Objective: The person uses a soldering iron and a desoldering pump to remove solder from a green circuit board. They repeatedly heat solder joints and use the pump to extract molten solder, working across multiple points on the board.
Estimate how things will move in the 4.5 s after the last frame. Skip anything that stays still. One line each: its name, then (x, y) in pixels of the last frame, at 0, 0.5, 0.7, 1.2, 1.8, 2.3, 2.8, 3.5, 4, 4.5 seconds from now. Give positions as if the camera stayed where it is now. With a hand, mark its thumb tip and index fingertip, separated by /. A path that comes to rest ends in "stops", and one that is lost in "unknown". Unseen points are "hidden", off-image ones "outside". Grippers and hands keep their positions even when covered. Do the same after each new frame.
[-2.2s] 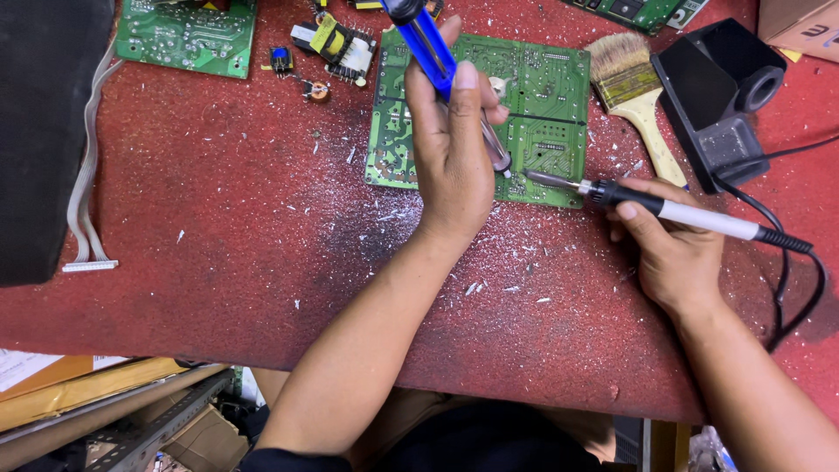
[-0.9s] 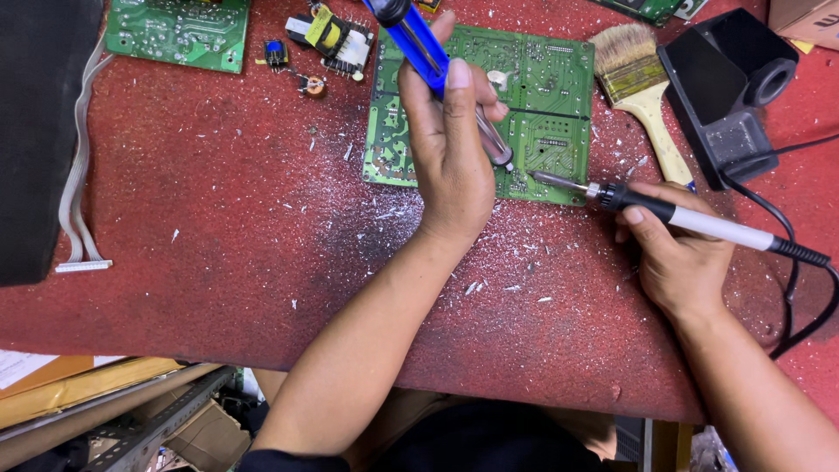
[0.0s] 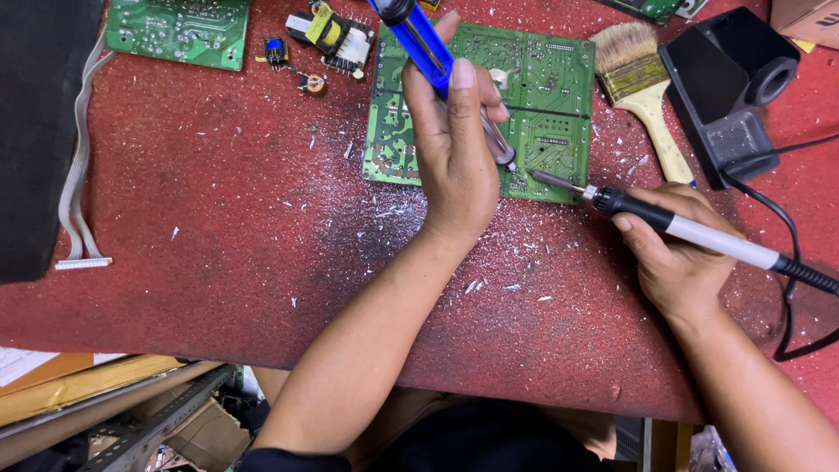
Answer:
blue and silver desoldering pump: (447, 80) (448, 82) (449, 83) (448, 84) (433, 70) (399, 97) (419, 83) (446, 82) (435, 73) (424, 106)
white and black soldering iron: (675, 224) (678, 221) (679, 220) (680, 222) (680, 222) (680, 222) (679, 223) (681, 217) (733, 192) (747, 184)
left hand: (457, 72)/(449, 24) (459, 75)/(452, 26) (462, 75)/(452, 26) (462, 75)/(453, 27) (436, 58)/(459, 27) (330, 40)/(437, 78) (373, 58)/(434, 27) (460, 84)/(470, 43) (447, 63)/(455, 21) (341, 20)/(437, 128)
right hand: (621, 213)/(638, 193) (622, 210)/(639, 189) (621, 209)/(638, 189) (621, 208)/(638, 189) (623, 210)/(639, 190) (624, 210)/(641, 189) (623, 210)/(640, 190) (628, 207)/(643, 185) (728, 178)/(700, 172) (746, 167)/(740, 169)

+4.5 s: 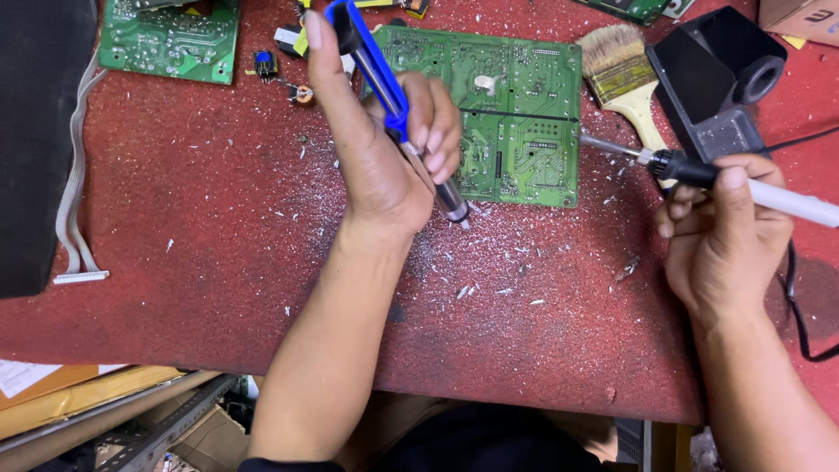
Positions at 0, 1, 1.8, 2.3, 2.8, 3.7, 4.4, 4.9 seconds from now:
blue and silver desoldering pump: (399, 121) (405, 86) (411, 118) (404, 102) (414, 90) (411, 93) stops
white and black soldering iron: (734, 185) (721, 177) (726, 176) (685, 183) (677, 183) (675, 181) (674, 185) (674, 196)
left hand: (311, 41)/(414, 141) (423, 71)/(407, 29) (338, 61)/(440, 164) (368, 67)/(426, 64) (375, 75)/(437, 60) (372, 83)/(430, 64) stops
right hand: (732, 169)/(727, 170) (716, 176)/(708, 156) (725, 174)/(711, 159) (679, 180)/(665, 168) (667, 181)/(659, 165) (669, 177)/(655, 165) (660, 182)/(653, 168) (646, 195)/(649, 177)

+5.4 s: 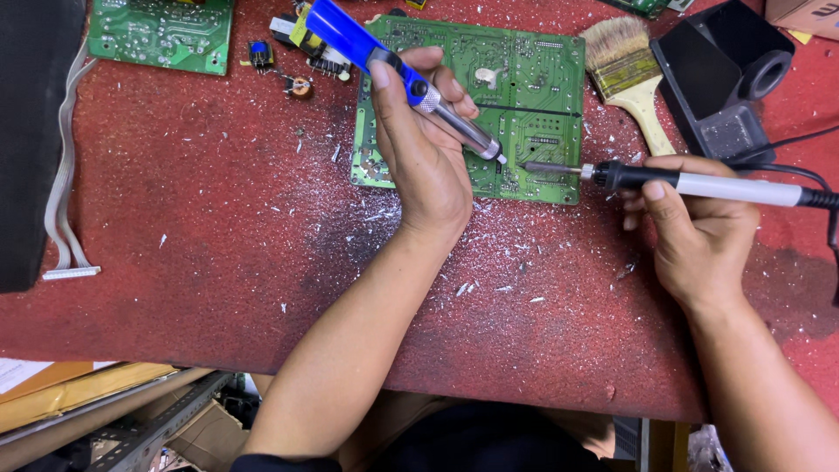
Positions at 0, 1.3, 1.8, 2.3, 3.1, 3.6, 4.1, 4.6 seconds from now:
right hand: (652, 181)/(654, 164) (645, 171)/(655, 154) (640, 175)/(651, 157) (640, 174)/(653, 158) (633, 194)/(647, 167) stops

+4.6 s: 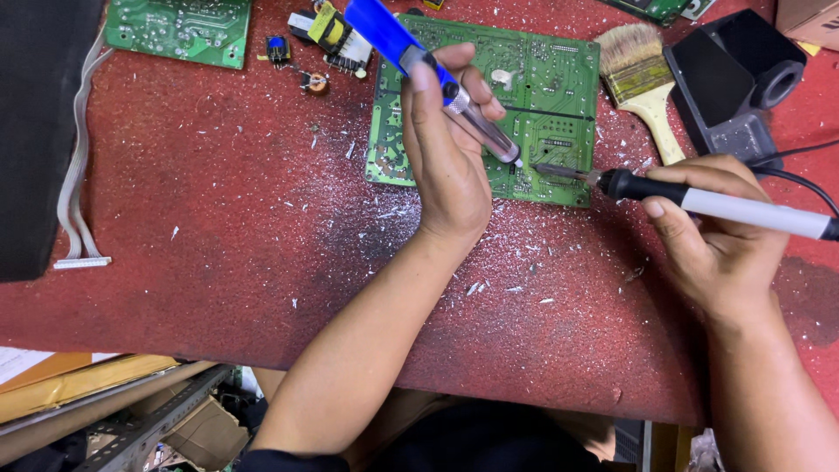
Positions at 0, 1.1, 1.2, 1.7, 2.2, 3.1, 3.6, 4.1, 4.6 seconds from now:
blue and silver desoldering pump: (444, 87) (450, 88) (452, 102) (431, 92) (410, 69) (436, 72) (426, 94) (420, 84) (428, 62)
white and black soldering iron: (688, 198) (717, 180) (711, 181) (705, 179) (703, 178) (695, 178) (694, 177) (696, 170) (701, 167)
left hand: (417, 78)/(466, 55) (348, 39)/(474, 96) (349, 40)/(463, 135) (408, 50)/(424, 7) (375, 52)/(419, 24) (308, 59)/(460, 105) (317, 46)/(449, 134) (380, 41)/(439, 17) (410, 49)/(455, 25)
right hand: (650, 196)/(658, 174) (694, 174)/(686, 164) (686, 173)/(680, 164) (680, 173)/(675, 161) (679, 169)/(675, 158) (674, 174)/(666, 159) (673, 174)/(665, 159) (676, 168)/(664, 153) (683, 162)/(669, 149)

